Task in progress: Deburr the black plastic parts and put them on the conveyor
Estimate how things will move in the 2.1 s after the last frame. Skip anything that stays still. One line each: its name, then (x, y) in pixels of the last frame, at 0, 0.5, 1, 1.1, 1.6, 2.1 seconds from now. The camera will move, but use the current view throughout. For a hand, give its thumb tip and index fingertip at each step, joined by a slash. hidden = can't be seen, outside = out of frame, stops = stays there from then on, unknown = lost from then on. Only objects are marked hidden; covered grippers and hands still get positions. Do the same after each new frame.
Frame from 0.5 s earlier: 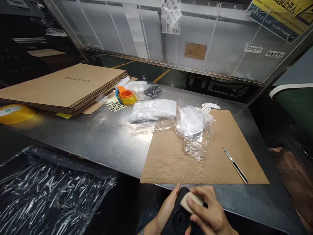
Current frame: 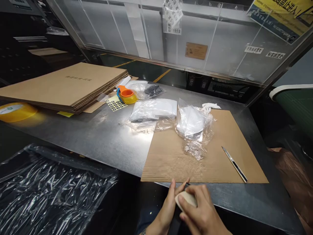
black plastic part: (179, 214) (178, 203) (175, 199) (173, 199) (170, 189) (175, 196)
beige sanding block: (185, 200) (181, 210) (185, 210) (186, 210) (206, 187) (214, 165)
left hand: (177, 178)/(193, 184) (172, 175)/(187, 176) (173, 173)/(182, 170) (172, 171)/(179, 170) (165, 168)/(175, 172) (179, 177)/(180, 178)

